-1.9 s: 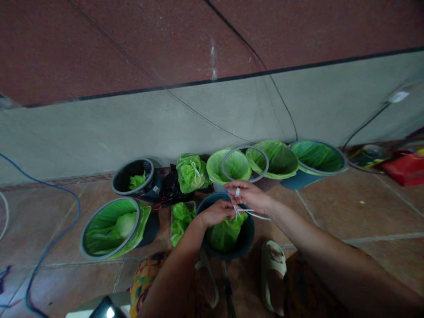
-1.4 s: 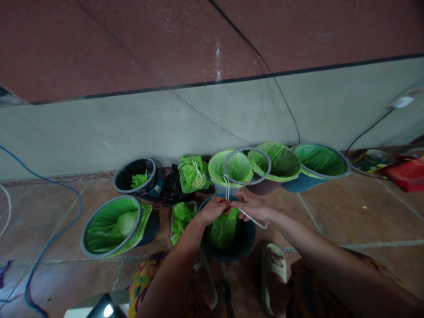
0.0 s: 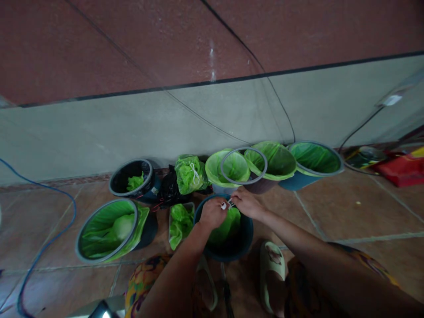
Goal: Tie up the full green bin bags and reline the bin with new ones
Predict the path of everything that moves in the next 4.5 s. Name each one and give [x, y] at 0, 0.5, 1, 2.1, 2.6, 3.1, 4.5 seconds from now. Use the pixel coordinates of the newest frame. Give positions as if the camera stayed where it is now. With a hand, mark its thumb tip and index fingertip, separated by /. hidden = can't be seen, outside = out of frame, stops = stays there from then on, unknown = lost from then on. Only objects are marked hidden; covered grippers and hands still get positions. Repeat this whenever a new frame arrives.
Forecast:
left hand: [227, 205]/[226, 212] [220, 205]/[217, 210] [234, 205]/[230, 204] [230, 199]/[230, 200] [225, 196]/[224, 204] [226, 202]/[223, 197] [228, 206]/[227, 208]
right hand: [233, 199]/[232, 204] [239, 198]/[243, 204] [226, 196]/[234, 203] [226, 210]/[224, 205] [228, 206]/[221, 200] [229, 203]/[225, 206] [228, 208]/[228, 205]

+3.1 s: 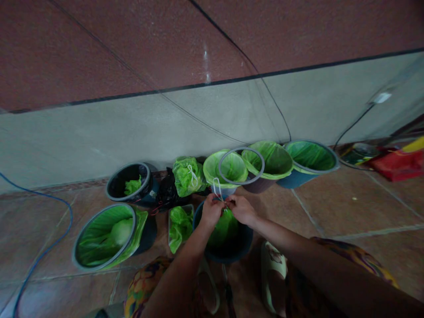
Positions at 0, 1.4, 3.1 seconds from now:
full green bin bag with white drawstring: [225, 228] [223, 229] [205, 209]
left hand: [225, 203]/[222, 198] [226, 207]/[226, 209] unknown
right hand: [227, 204]/[224, 207] [227, 210]/[227, 206] [197, 203]/[197, 194]

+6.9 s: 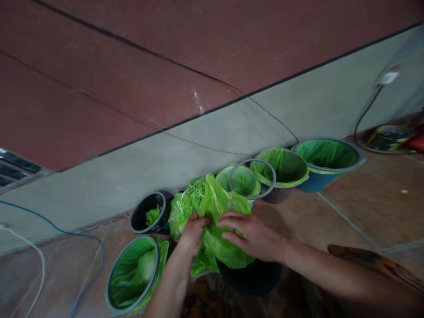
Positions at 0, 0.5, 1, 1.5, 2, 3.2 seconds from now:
empty green bin bag: [224, 223] [241, 236] [236, 217] [234, 218] [225, 196] [231, 205]
left hand: [211, 220]/[212, 215] [220, 235]/[222, 226] [202, 228]/[200, 211] [209, 210]/[208, 196] unknown
right hand: [224, 235]/[216, 232] [249, 199]/[248, 202] [269, 187]/[265, 185] [265, 197]/[255, 193] [284, 180]/[274, 175] [266, 190]/[250, 181]

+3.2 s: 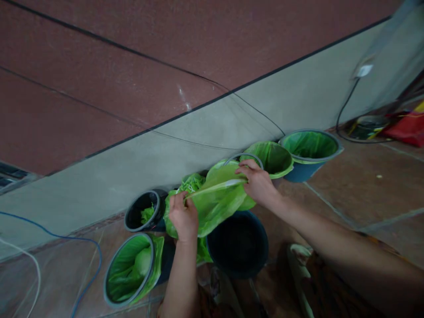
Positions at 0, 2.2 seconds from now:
empty green bin bag: [217, 198] [213, 188]
left hand: [185, 200]/[188, 194] [159, 217]/[162, 218]
right hand: [248, 182]/[234, 174] [275, 179]/[262, 171]

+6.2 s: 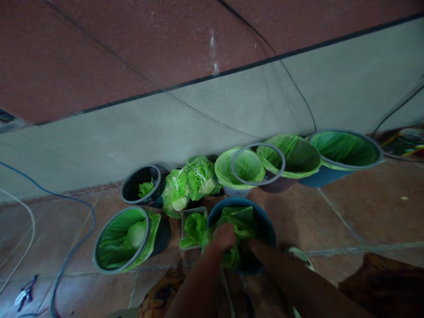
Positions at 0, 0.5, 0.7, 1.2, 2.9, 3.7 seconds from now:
left hand: [231, 234]/[235, 235] [224, 227]/[227, 227] [224, 225]/[226, 224] [232, 229]/[240, 219] [224, 205]/[223, 196] [222, 201]/[223, 203]

